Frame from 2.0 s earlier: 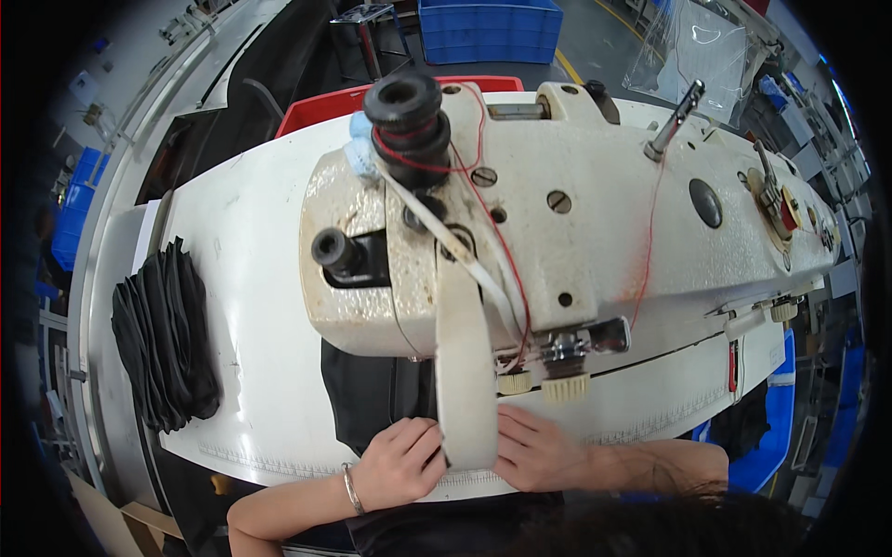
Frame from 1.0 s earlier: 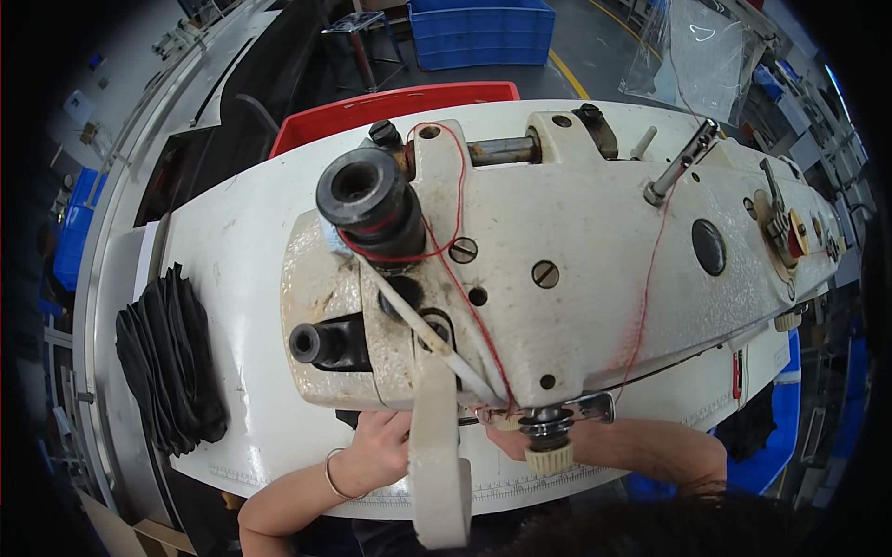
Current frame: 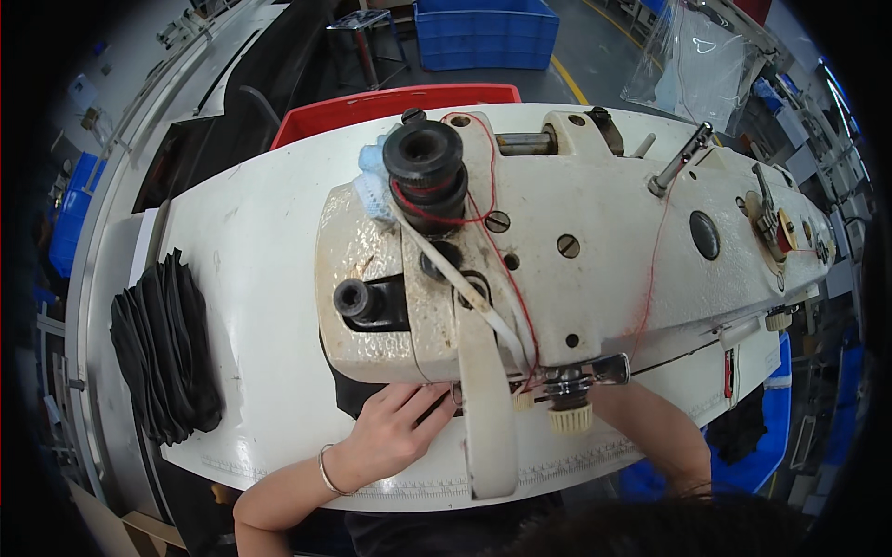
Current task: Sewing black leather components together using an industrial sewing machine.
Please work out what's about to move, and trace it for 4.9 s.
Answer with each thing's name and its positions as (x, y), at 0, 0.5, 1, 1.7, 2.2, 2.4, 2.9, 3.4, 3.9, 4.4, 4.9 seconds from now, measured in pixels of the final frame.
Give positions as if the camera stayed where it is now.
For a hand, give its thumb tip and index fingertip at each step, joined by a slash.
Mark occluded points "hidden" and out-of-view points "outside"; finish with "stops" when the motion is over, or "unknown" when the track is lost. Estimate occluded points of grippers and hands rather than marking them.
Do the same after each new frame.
black leather piece with zipper: (348, 390) (329, 280) (353, 268) (357, 459) (442, 487) (713, 476) (664, 419) hidden hidden hidden hidden
left hand: (427, 421)/(447, 397) (416, 388)/(426, 365) (423, 371)/(429, 347) (435, 552)/(458, 542) (492, 550)/(487, 540) (438, 499)/(437, 491) (376, 433)/(376, 431) (424, 335)/(431, 310) (427, 349)/(436, 325) (435, 349)/(432, 325) (432, 359)/(439, 337)
right hand: (502, 383)/(504, 384) (495, 394)/(477, 375) (483, 381)/(489, 377) (380, 478)/(374, 435) (470, 517)/(456, 482) (721, 492)/(730, 467) (631, 464)/(639, 437) (604, 446)/(603, 449) (585, 449)/(582, 440) stops

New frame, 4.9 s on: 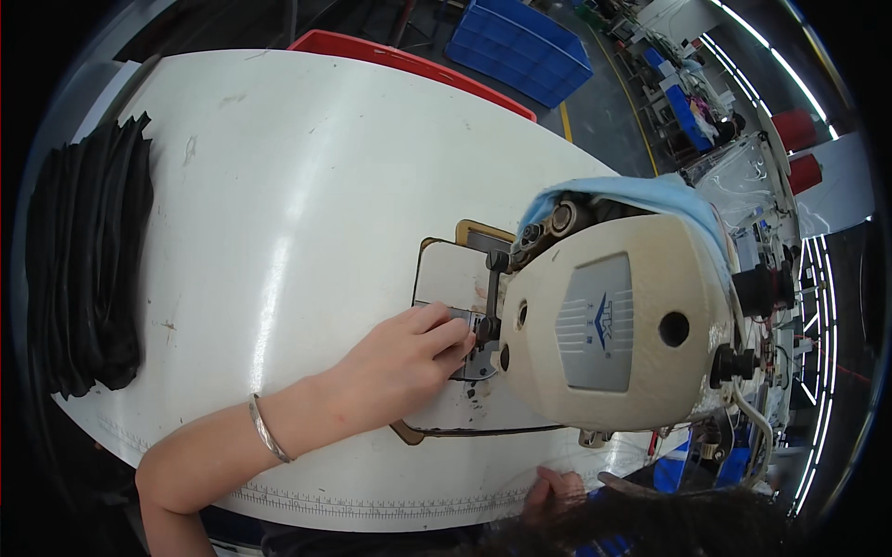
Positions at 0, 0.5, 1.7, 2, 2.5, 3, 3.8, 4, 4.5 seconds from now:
left hand: (442, 368)/(457, 347) (457, 378)/(456, 352) (445, 380)/(444, 372) (442, 360)/(456, 343) (431, 384)/(446, 372) (451, 371)/(445, 352) (426, 386)/(437, 371) (435, 385)/(448, 366) (151, 494)/(153, 492)
right hand: (541, 480)/(540, 469) (540, 480)/(541, 468) (536, 479)/(538, 467) (532, 480)/(534, 468) (533, 478)/(535, 466) (536, 477)/(536, 466) (531, 470)/(533, 460) (537, 469)/(541, 459) (459, 466)/(458, 458)

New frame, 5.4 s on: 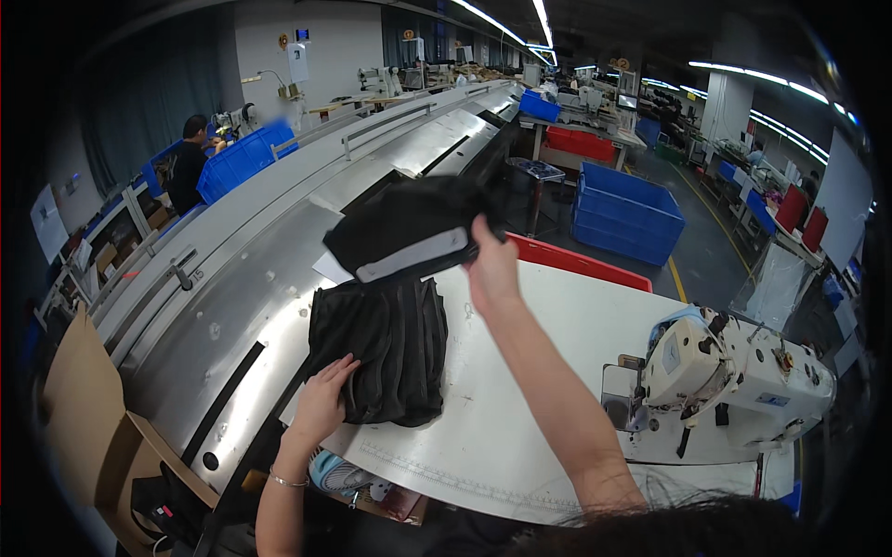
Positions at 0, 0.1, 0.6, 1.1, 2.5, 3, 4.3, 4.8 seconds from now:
black leather piece with white label: (411, 230) (495, 183) (512, 438) (499, 461) (585, 454) (581, 455) (596, 430) (596, 430)
black zipper strip: (686, 434) (686, 434) (686, 434) (686, 434) (686, 434) hidden (700, 471) (692, 504)
left hand: (338, 391)/(353, 358) (335, 377)/(348, 360) (537, 475)/(532, 451) (502, 425)/(498, 420) (613, 403)/(621, 384) (612, 399)/(615, 383) (654, 502)/(660, 502) (658, 521)/(653, 524)
right hand: (467, 223)/(457, 222) (537, 168)/(522, 176) (485, 524)/(472, 501) (535, 478)/(523, 456) (600, 505)/(590, 483) (601, 499)/(596, 477) (661, 533)/(675, 511) outside/(646, 551)

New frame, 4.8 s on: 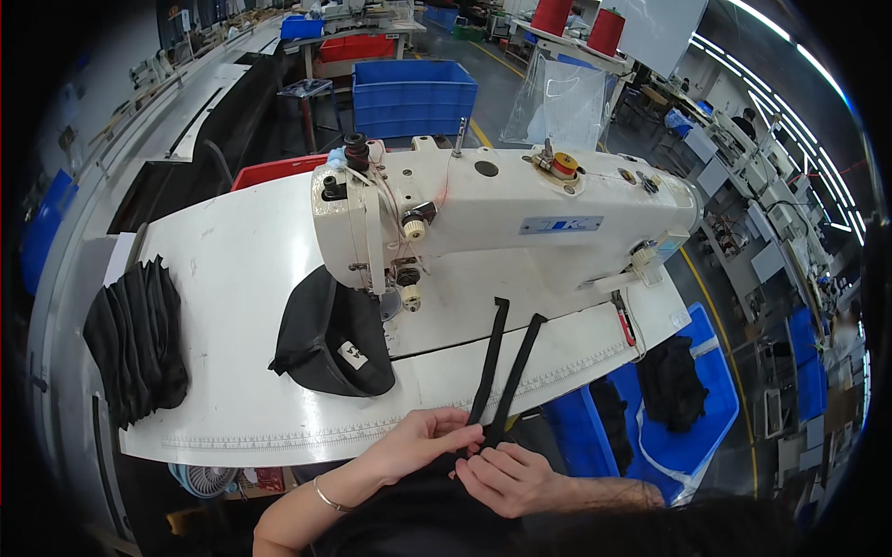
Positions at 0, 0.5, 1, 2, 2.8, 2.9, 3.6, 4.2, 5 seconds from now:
black leather piece with white label: (332, 338) (332, 338) (318, 335) (269, 333) (264, 330) (262, 331) (261, 333) (267, 344) (270, 320)
black zipper strip: (495, 397) (405, 430) (406, 382) hidden (386, 385) (385, 384) (384, 382) (389, 384) (381, 366)
left hand: (470, 422)/(478, 422) (407, 447)/(432, 461) (361, 396)/(364, 364) (362, 365)/(366, 339) (355, 385)/(369, 352) (355, 385)/(369, 352) (350, 376)/(368, 348) (367, 381)/(376, 358) (355, 365)/(371, 345)
right hand: (467, 475)/(465, 467) (444, 468)/(430, 446) (433, 372)/(410, 341) (423, 371)/(417, 362) (411, 388)/(404, 376) (410, 388)/(403, 376) (406, 391)/(402, 381) (413, 389)/(409, 379) (406, 370)/(392, 356)

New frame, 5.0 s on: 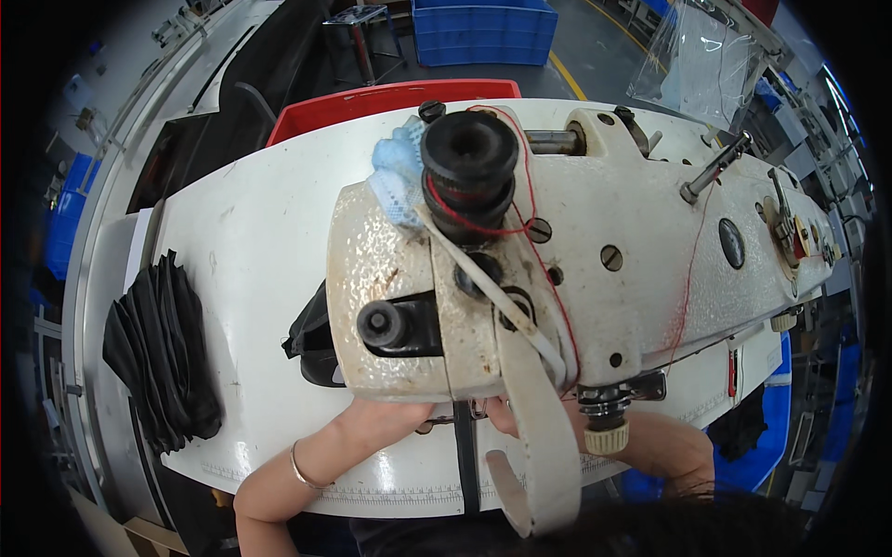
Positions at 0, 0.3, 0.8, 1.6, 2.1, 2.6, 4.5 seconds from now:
black leather piece with white label: (314, 341) (309, 345) (355, 359) (343, 416) (338, 419) (374, 411) (392, 431)
black zipper strip: (467, 457) (467, 453) (468, 459) hidden hidden (466, 437) (470, 438)
left hand: (425, 394)/(447, 372) (419, 405)/(440, 372) (424, 418)/(424, 396) (423, 431)/(443, 416) (425, 452)/(443, 428) (430, 511)/(431, 497) (434, 508)/(463, 491)
right hand: (489, 412)/(474, 395) (501, 401)/(489, 394) (498, 427)/(489, 414) (500, 448)/(483, 425) (494, 445)/(481, 426) (484, 517)/(460, 506) (502, 522)/(489, 501)

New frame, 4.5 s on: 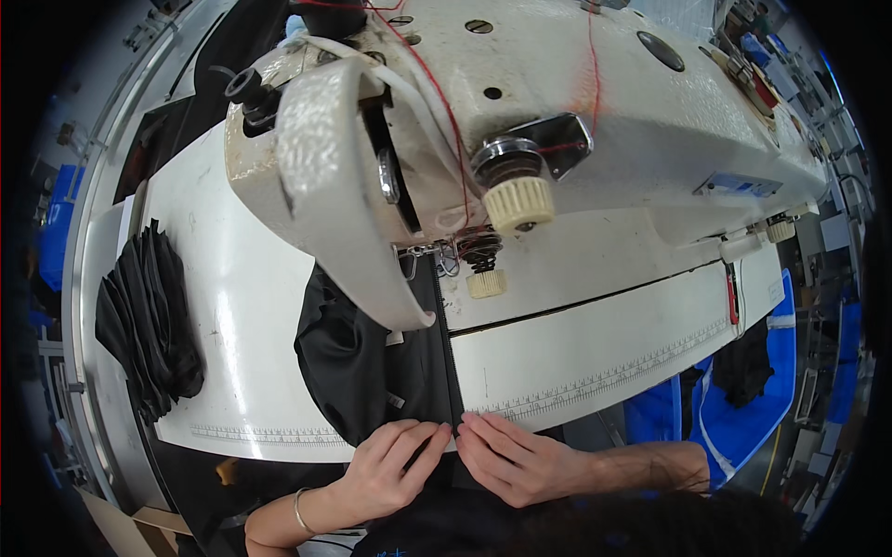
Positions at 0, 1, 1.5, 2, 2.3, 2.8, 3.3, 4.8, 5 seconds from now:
black leather piece with white label: (365, 365) (363, 365) (352, 345) hidden hidden hidden (291, 267) (264, 351) (259, 354)
black zipper strip: (449, 369) (450, 364) (465, 379) (480, 394) (490, 403) (495, 409) (494, 430) (418, 378) (419, 369)
left hand: (417, 451)/(444, 429) (430, 448)/(445, 426) (425, 430)/(440, 403) (399, 333)/(418, 309) (400, 334)/(408, 305) (399, 344)/(417, 317) (400, 341)/(421, 312) (402, 341)/(379, 288) (385, 331)/(378, 311)
right hand: (490, 465)/(473, 439) (490, 469)/(475, 443) (491, 452)/(473, 420) (472, 351)/(449, 333) (485, 352)/(480, 343) (468, 348)/(475, 339) (471, 337)/(463, 325) (404, 319)/(390, 316) (424, 362)/(408, 352)

